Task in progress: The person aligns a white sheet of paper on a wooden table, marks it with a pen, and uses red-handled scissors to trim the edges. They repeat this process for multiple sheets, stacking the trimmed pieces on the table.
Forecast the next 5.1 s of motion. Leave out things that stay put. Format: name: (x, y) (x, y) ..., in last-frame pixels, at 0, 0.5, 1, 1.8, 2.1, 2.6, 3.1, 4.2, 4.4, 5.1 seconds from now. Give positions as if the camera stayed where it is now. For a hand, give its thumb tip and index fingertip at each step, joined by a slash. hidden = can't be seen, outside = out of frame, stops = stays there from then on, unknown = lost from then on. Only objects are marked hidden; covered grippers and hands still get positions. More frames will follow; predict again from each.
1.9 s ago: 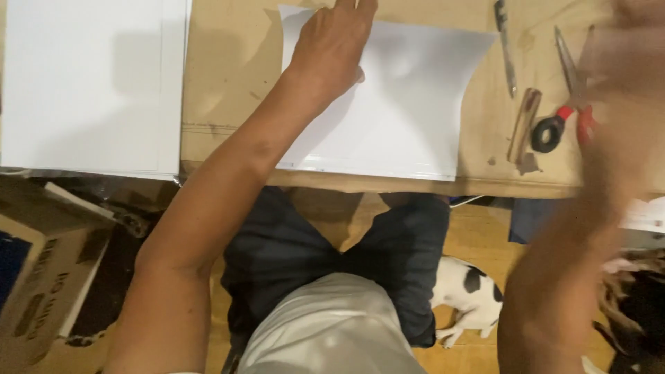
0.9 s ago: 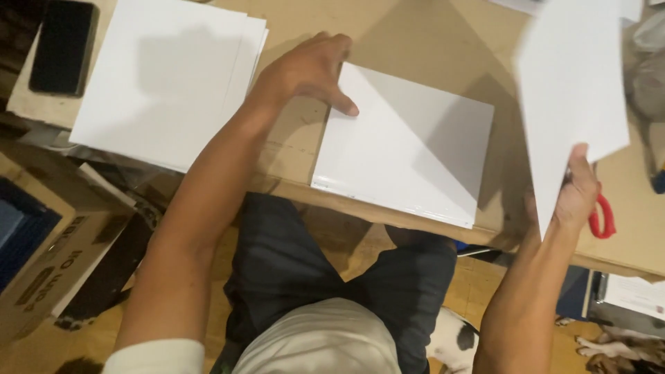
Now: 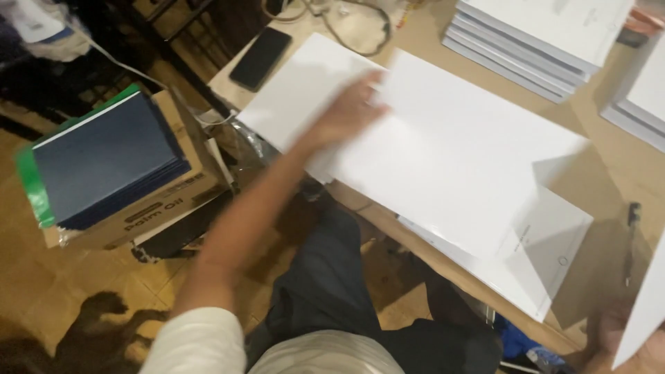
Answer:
blank white paper sheet: hidden hidden (662, 289) (664, 280) outside outside (581, 266) (531, 245) (522, 250) (509, 255)
glossy white sheet: (457, 156) (328, 145) (328, 146) (314, 139) (302, 166) stops
left hand: (387, 110)/(383, 76) (278, 89)/(274, 63) (284, 163)/(312, 147) (290, 191)/(318, 146) outside/(616, 291) (582, 263)/(613, 233) (412, 267)/(424, 225) (413, 271)/(416, 216) (415, 268)/(422, 223) (415, 266)/(415, 249)

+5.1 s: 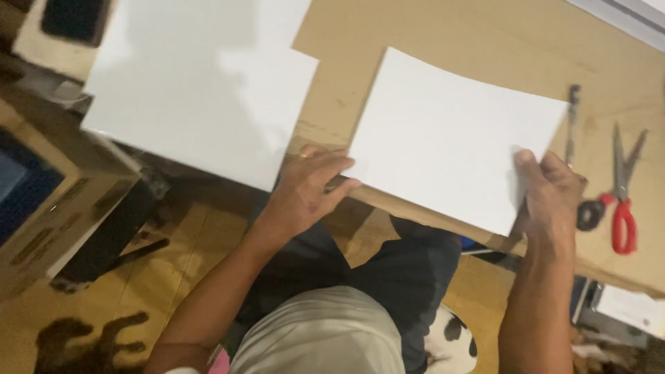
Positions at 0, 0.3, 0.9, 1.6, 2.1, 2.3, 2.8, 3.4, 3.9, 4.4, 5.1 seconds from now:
blank white paper sheet: (453, 141) (440, 139) (435, 140) (437, 137) (434, 137) (439, 133) (433, 131) (440, 137) (456, 125) stops
short wooden stick: hidden hidden (564, 203) (564, 203) (564, 203) (564, 203) (564, 203) (564, 203) (568, 188) (572, 194) (567, 197)
left hand: (360, 185)/(355, 166) (355, 191)/(354, 169) (354, 181)/(364, 179) (353, 177)/(362, 175) (352, 185)/(349, 173) (356, 181)/(351, 177) (433, 210)/(441, 210) (356, 194)/(368, 183) (426, 190)/(435, 182) (381, 174)/(388, 154) (389, 151)/(377, 152)
right hand: (524, 155)/(524, 163) (516, 162)/(535, 142) (520, 167)/(539, 154) (492, 230)/(497, 223) (494, 234)/(494, 230) (498, 229)/(499, 226) (483, 228)/(487, 222) (483, 235)/(480, 226) (556, 210)/(586, 198) (561, 214)/(580, 200) (564, 217)/(576, 205)

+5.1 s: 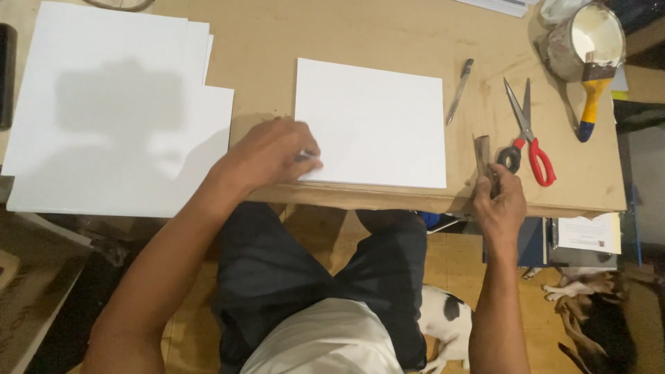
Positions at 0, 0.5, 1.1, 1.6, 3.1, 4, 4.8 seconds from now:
left hand: (316, 162)/(306, 166) (307, 71)/(310, 61) (310, 67)/(308, 61) (312, 107)/(293, 43) (302, 160)/(306, 108) (324, 132)/(350, 99) (330, 133)/(352, 96)
right hand: (485, 179)/(493, 166) (483, 182)/(491, 169) (481, 181)/(486, 168) (480, 179)/(488, 166) (367, 117)/(358, 118) (351, 122)/(400, 73) (358, 110)/(390, 69)

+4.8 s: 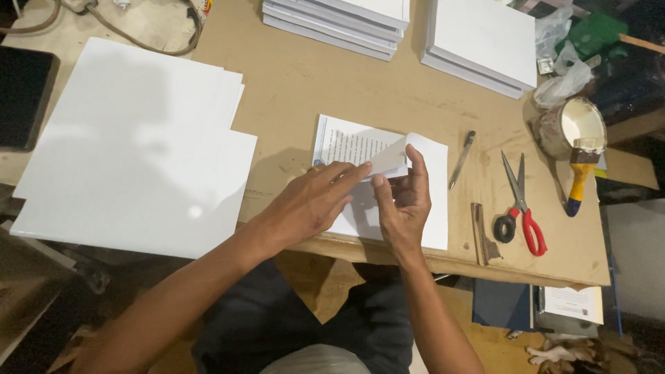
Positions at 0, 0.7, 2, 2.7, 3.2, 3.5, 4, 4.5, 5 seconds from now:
short wooden stick: (479, 234) (479, 234) (479, 234) (481, 230) (376, 232) (443, 252) (369, 237) (329, 230) (468, 259)
left hand: (347, 195)/(373, 164) (350, 196)/(376, 153) (314, 214)/(316, 187) (311, 232)/(313, 229) (325, 224)/(327, 207) (318, 227)/(326, 206) (310, 246)/(329, 205) (311, 234)/(330, 194) (317, 236)/(324, 195)
right hand: (376, 177)/(410, 144) (385, 178)/(417, 148) (372, 187)/(388, 162) (472, 243)/(484, 230) (378, 271)/(381, 224) (435, 272)/(447, 246) (365, 269)/(374, 233) (326, 264)/(333, 222) (457, 279)/(477, 254)

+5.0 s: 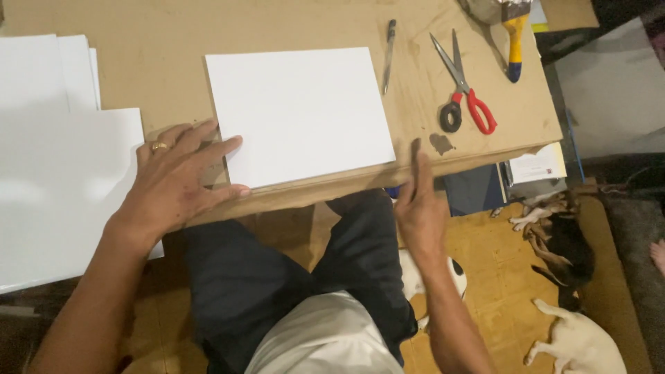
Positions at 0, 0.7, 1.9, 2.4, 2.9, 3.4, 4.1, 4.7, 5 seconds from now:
blank white paper sheet: (299, 116) (300, 111) (259, 136) (259, 136) (246, 136) (300, 66) hidden hidden hidden
bound stack of printed pages: hidden (299, 113) (260, 139) (260, 139) (247, 139) (300, 66) (296, 137) (273, 158) (272, 163)
short wooden stick: (416, 158) (440, 100) (433, 96) stops
black-capped pen: (389, 56) (389, 56) (348, 108) (311, 107) (388, 76) (394, 99) stops
red-handled scissors: (463, 87) (463, 87) (463, 87) (463, 87) (463, 87) (457, 92) (480, 131) (439, 243) (415, 239)
left hand: (244, 191)/(238, 143) (275, 183)/(253, 122) (274, 235)/(284, 210) (271, 230)/(280, 209) (280, 228)/(278, 187) (279, 60)/(271, 22) (270, 236)/(265, 180) (329, 222)/(325, 233) (321, 230)/(295, 266)
right hand: (410, 182)/(422, 150) (442, 114)/(444, 96) (316, 122)/(321, 123) (282, 120)/(277, 123) (365, 91)/(365, 127) (464, 109)/(470, 111) (482, 149)/(500, 142) (440, 266)/(428, 241) (435, 261)/(405, 256)

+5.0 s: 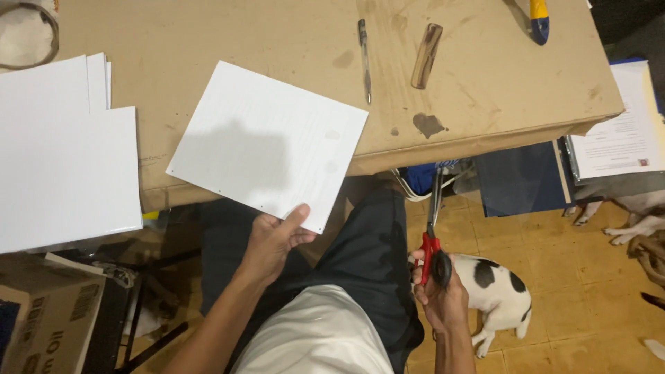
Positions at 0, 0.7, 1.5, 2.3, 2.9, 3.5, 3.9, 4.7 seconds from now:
bound stack of printed pages: (268, 145) (284, 161) (276, 154) (271, 170) (294, 165) (297, 167) (297, 170) (299, 174)
red-handled scissors: (431, 231) (409, 261) (402, 267) (416, 265) (391, 275) (380, 270) stops
left hand: (307, 207)/(279, 238) (267, 246)/(269, 255) (309, 225)/(306, 229) (174, 211)/(203, 185) (362, 224)/(353, 208) (370, 233)/(359, 214) (372, 232)/(360, 217) (335, 224)/(323, 205)
right hand: (450, 254)/(419, 248) (400, 299)/(389, 269) (381, 302)/(379, 280) (405, 296)/(393, 276) (384, 318)/(370, 289) (367, 313)/(358, 287) (360, 308)/(361, 292) (365, 308)/(361, 293)

